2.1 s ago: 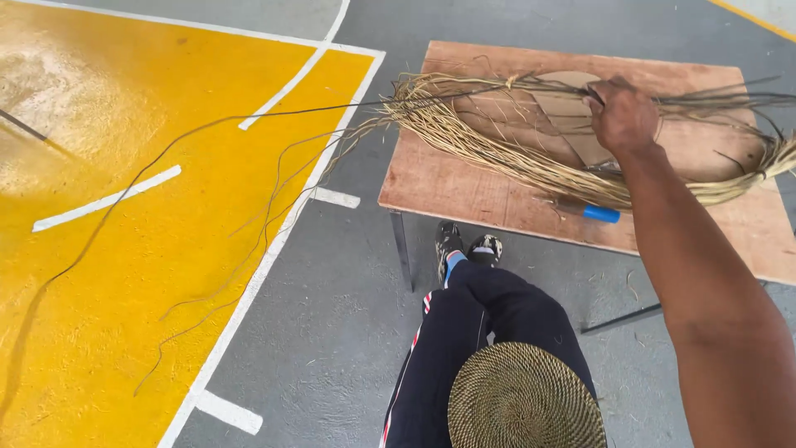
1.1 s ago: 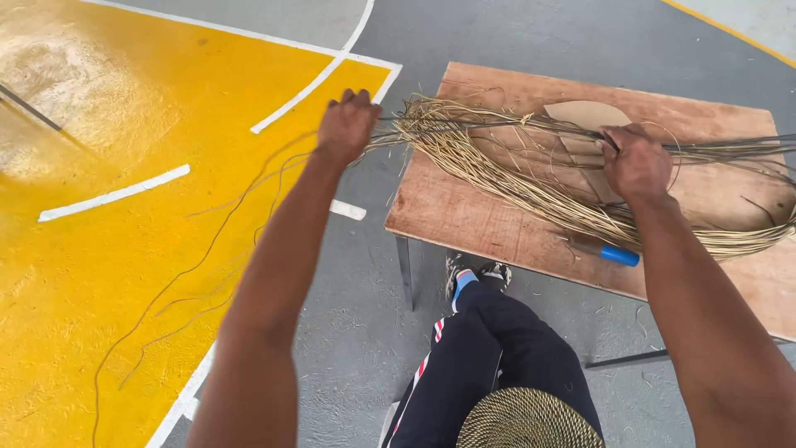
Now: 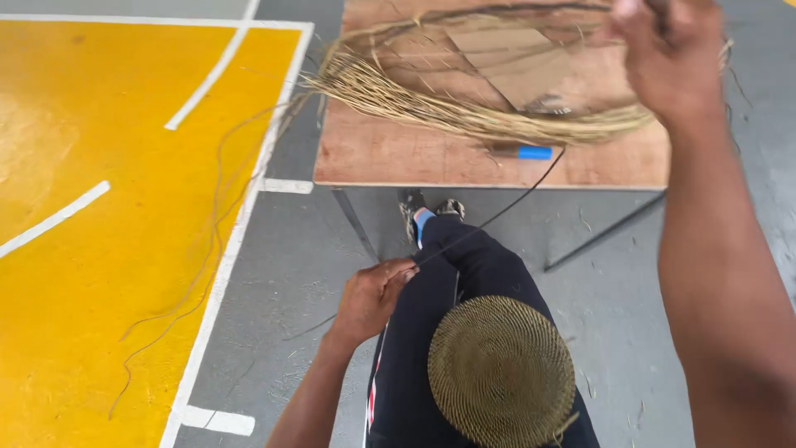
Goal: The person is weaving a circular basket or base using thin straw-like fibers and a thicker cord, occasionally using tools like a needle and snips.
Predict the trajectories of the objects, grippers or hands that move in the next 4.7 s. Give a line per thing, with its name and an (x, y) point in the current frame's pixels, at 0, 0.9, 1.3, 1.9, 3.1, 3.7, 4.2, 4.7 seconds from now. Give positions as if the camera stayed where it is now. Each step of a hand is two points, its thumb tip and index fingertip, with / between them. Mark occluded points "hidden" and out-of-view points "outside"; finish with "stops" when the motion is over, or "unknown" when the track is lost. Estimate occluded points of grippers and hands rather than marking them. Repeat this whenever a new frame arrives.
round woven straw disc: (501, 371) (501, 371) (473, 333) (476, 331) (491, 359) stops
long dark fiber strand: (326, 322) (333, 399) (315, 356) (416, 282) (275, 364) (268, 347) (261, 362) (285, 357)
wooden-handled knife: (659, 19) (598, 302) (576, 356) (580, 353) (575, 333) (586, 321) (566, 306) (573, 316)
left hand: (406, 272)/(411, 263) (440, 335)/(446, 343) (457, 279)/(446, 260) (415, 311)/(403, 310) (506, 321)/(501, 314) (494, 300)/(497, 285) (498, 290)/(491, 276) (511, 299)/(504, 292)
right hand: (626, 5)/(614, 32) (579, 270)/(580, 270) (546, 331)/(540, 339) (559, 341)/(552, 329) (558, 302)/(544, 305) (566, 290)/(540, 290) (528, 283)/(536, 276) (560, 287)/(539, 285)

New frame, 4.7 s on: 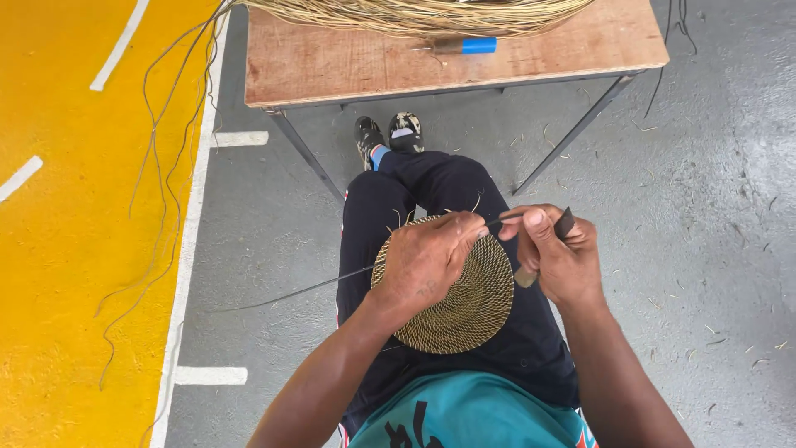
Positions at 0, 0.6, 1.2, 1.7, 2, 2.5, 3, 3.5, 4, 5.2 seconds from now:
long dark fiber strand: (249, 307) (238, 283) (302, 317) (293, 314) (286, 313) (279, 309) (291, 309) (279, 316) (281, 318) (261, 311)
wooden-handled knife: (546, 246) (542, 253) (531, 241) (531, 249) (538, 244) (543, 237) (518, 247) (519, 254) (536, 254) (552, 241)
left hand: (481, 233)/(475, 227) (476, 230)/(475, 224) (485, 239)/(490, 233) (482, 255)/(483, 252) (475, 257)/(478, 251) (454, 259)/(459, 253) (461, 254)/(466, 247) (462, 267)/(466, 261) (459, 275)/(465, 265) (432, 259)/(438, 254)
right hand: (532, 217)/(512, 218) (549, 216)/(518, 217) (526, 234)/(511, 221) (512, 244)/(517, 227) (516, 242)/(520, 226) (562, 230)/(556, 214) (500, 248)/(500, 224) (500, 252)/(505, 239) (526, 245)/(525, 239) (538, 231)/(534, 208)

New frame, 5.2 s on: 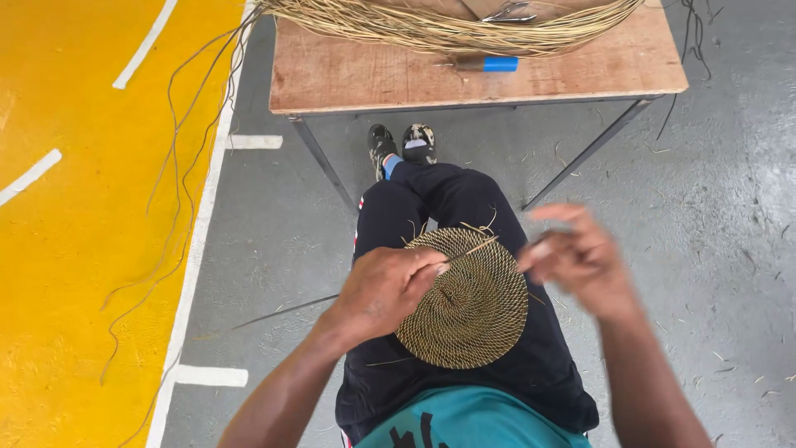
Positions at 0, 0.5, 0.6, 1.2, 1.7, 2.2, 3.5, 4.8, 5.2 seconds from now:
round woven straw disc: (460, 299) (460, 299) (460, 299) (460, 299) (460, 299) (460, 299) (458, 295) (474, 306) (460, 318)
long dark fiber strand: (267, 316) (286, 323) (280, 327) (282, 326) (249, 304) (252, 314) (250, 312) (224, 214) (200, 323)
wooden-handled knife: (556, 258) (520, 263) (520, 262) (514, 258) (509, 172) (372, 61) (417, 74) stops
left hand: (437, 271)/(443, 266) (462, 281)/(462, 279) (462, 282)/(462, 281) (448, 279)/(448, 278) (378, 238)/(382, 236) (400, 236)/(402, 231) (364, 252)/(374, 232) (455, 200)/(464, 193) (429, 257)/(440, 247)
right hand: (541, 247)/(538, 224) (507, 264)/(507, 251) (509, 262)/(509, 251) (504, 257)/(506, 247) (492, 172)/(490, 161) (358, 67)/(356, 52) (478, 248)/(472, 236) (500, 247)/(495, 237) (480, 261)/(474, 248)

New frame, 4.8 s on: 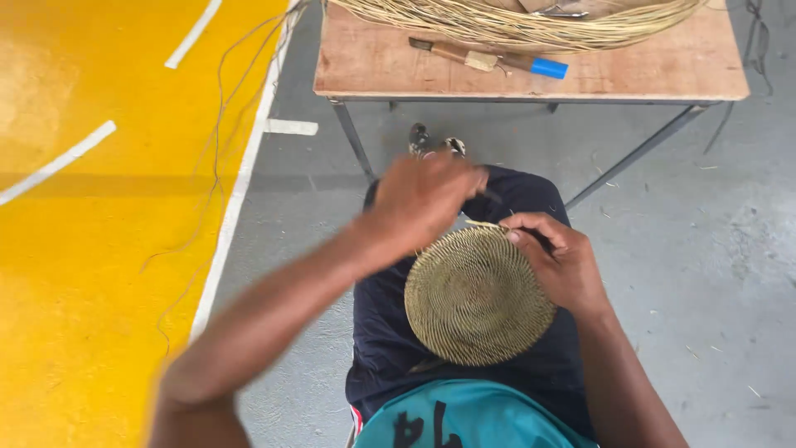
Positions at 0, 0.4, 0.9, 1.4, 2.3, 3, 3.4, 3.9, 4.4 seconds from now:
round woven straw disc: (480, 295) (465, 304) (462, 308) (459, 307) (460, 309) (461, 309) (461, 309) (452, 313) (449, 316)
long dark fiber strand: (236, 184) (210, 290) (195, 312) (188, 319) (190, 337) (189, 338) (189, 332) stops
left hand: (467, 184)/(477, 177) (438, 241)/(450, 232) (444, 254)/(453, 239) (441, 249)/(436, 247) stops
right hand: (511, 236)/(506, 226) (489, 249)/(484, 236) (473, 257)/(471, 242) (492, 248)/(494, 239) (464, 231)/(465, 219) (462, 241)/(459, 237) (459, 241)/(455, 240) (454, 263)/(455, 256) (449, 276)/(450, 261)

